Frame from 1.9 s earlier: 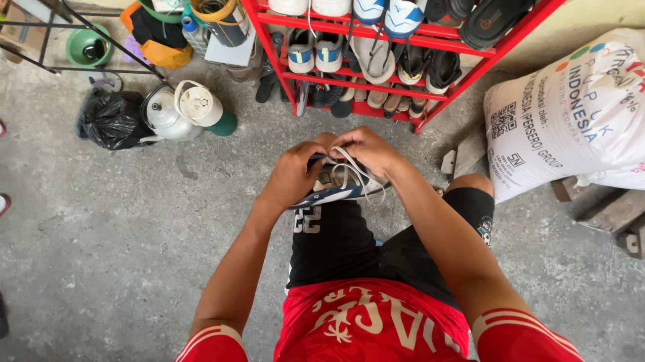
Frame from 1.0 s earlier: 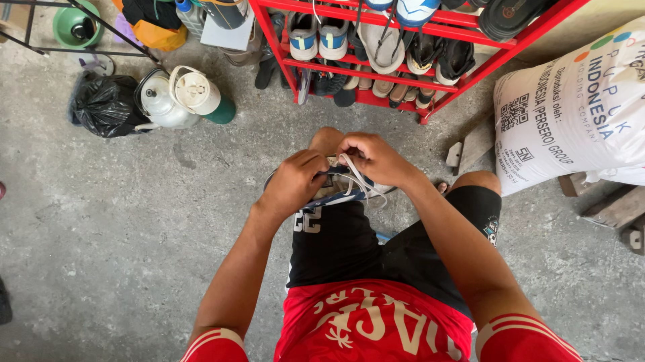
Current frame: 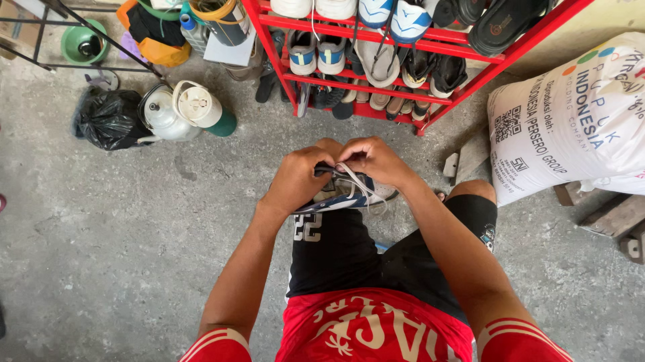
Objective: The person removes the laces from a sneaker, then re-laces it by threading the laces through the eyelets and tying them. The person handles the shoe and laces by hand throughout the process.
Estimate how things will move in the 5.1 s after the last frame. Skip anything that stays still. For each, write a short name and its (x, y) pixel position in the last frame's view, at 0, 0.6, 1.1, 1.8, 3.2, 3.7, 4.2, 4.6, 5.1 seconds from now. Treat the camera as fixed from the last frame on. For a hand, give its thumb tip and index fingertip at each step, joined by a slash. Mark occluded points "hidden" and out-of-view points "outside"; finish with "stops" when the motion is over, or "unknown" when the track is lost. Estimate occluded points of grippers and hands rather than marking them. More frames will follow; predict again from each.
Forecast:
navy and white sneaker: (338, 191) (336, 189) (331, 186) (340, 179) stops
white shoelace: (354, 178) (333, 163) (325, 157) (332, 189) (328, 183) (324, 191) (324, 197) (327, 199) (361, 183)
left hand: (329, 173)/(331, 163) (327, 165)/(328, 151) (321, 158)/(320, 144) (322, 155)/(317, 141) (322, 155)/(316, 139) (319, 154)/(316, 141) (320, 157)/(319, 143) (322, 160)/(323, 149) (321, 185)/(310, 183)
right hand: (341, 168)/(338, 164) (332, 176)/(340, 170) (331, 169)/(335, 168) (347, 235)/(356, 232) (329, 217)/(341, 217) (324, 243)/(334, 245) (324, 244)/(332, 249) (330, 254)/(341, 257) (365, 201)/(360, 200)

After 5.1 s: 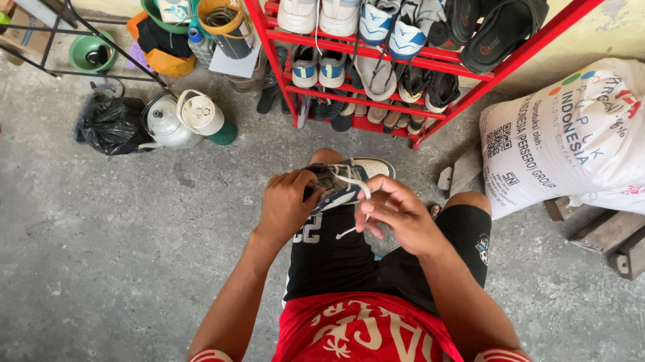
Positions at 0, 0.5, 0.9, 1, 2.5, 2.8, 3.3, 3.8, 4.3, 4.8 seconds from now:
white shoelace: (361, 187) (375, 171) (383, 178) (383, 180) (351, 191) (349, 190) (345, 190) (350, 198) (351, 189) (330, 189)
left hand: (321, 190)/(311, 187) (324, 187)/(309, 180) (327, 195)/(325, 189) (331, 200)/(326, 191) (328, 202)/(321, 192) (326, 200)/(319, 190) (329, 206)/(321, 197) (316, 200)/(323, 194) (321, 200)/(320, 198) (311, 178)/(309, 174)
right hand: (365, 204)/(360, 203) (416, 188)/(401, 181) (409, 193)/(404, 177) (406, 193)/(402, 175) (332, 199)/(336, 195) (332, 199)/(335, 194) (335, 201)/(336, 197) (332, 206)/(336, 202) (332, 207)/(336, 200) (335, 193)/(332, 191)

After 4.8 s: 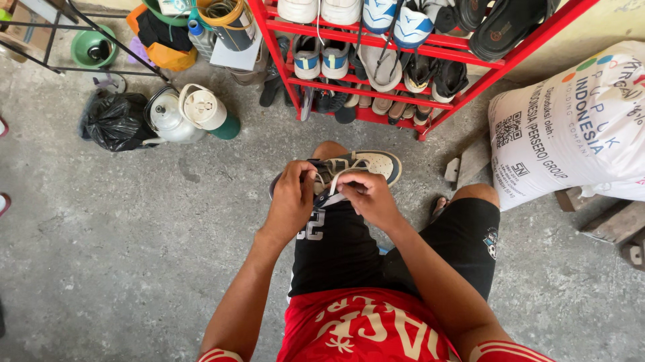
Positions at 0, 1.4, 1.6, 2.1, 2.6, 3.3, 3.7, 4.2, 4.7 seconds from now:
navy and white sneaker: (337, 172) (339, 189) (340, 184) (339, 185) (338, 183) (332, 182) (331, 183) (333, 185) (336, 187)
white shoelace: (334, 184) (330, 165) (332, 154) (325, 168) (329, 164) (318, 171) (314, 168) (315, 167) (314, 158)
left hand: (313, 173)/(312, 169) (326, 176)/(326, 167) (329, 184)/(327, 180) (324, 178)/(322, 174) (332, 184)/(326, 181) (320, 171)/(315, 175) (316, 168)/(310, 173) (317, 165)/(311, 170) (320, 172)/(317, 172)
right hand: (339, 187)/(335, 185) (331, 191)/(333, 182) (329, 169)/(335, 162) (331, 189)/(333, 181) (328, 169)/(332, 165) (336, 195)/(336, 186) (337, 193)/(340, 187) (325, 190)/(329, 182) (322, 184)/(326, 177)

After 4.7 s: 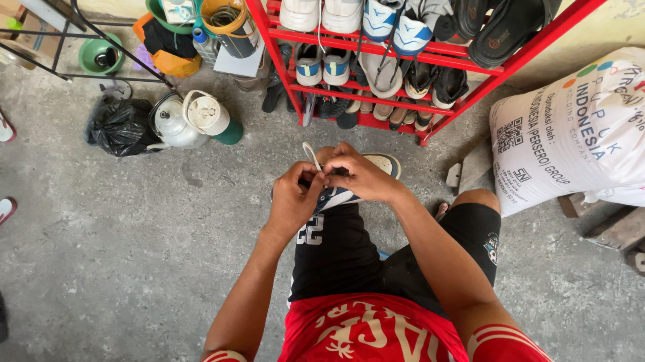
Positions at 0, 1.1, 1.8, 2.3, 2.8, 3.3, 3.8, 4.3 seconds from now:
white shoelace: (314, 160) (346, 163) (351, 158) (356, 157) (359, 158) (368, 142) (328, 168) (360, 164)
left hand: (320, 174)/(317, 174) (334, 191)/(313, 169) (327, 196)/(319, 168) (331, 196)/(322, 176) (336, 197)/(323, 166) (317, 171)/(314, 162) (315, 166)/(313, 160) (318, 165)/(317, 163)
right hand: (323, 186)/(326, 179) (345, 147)/(344, 158) (356, 120)/(350, 138) (368, 123)/(361, 141) (366, 125)/(351, 139) (390, 90)/(387, 50) (329, 172)/(330, 171) (327, 170)/(331, 169)

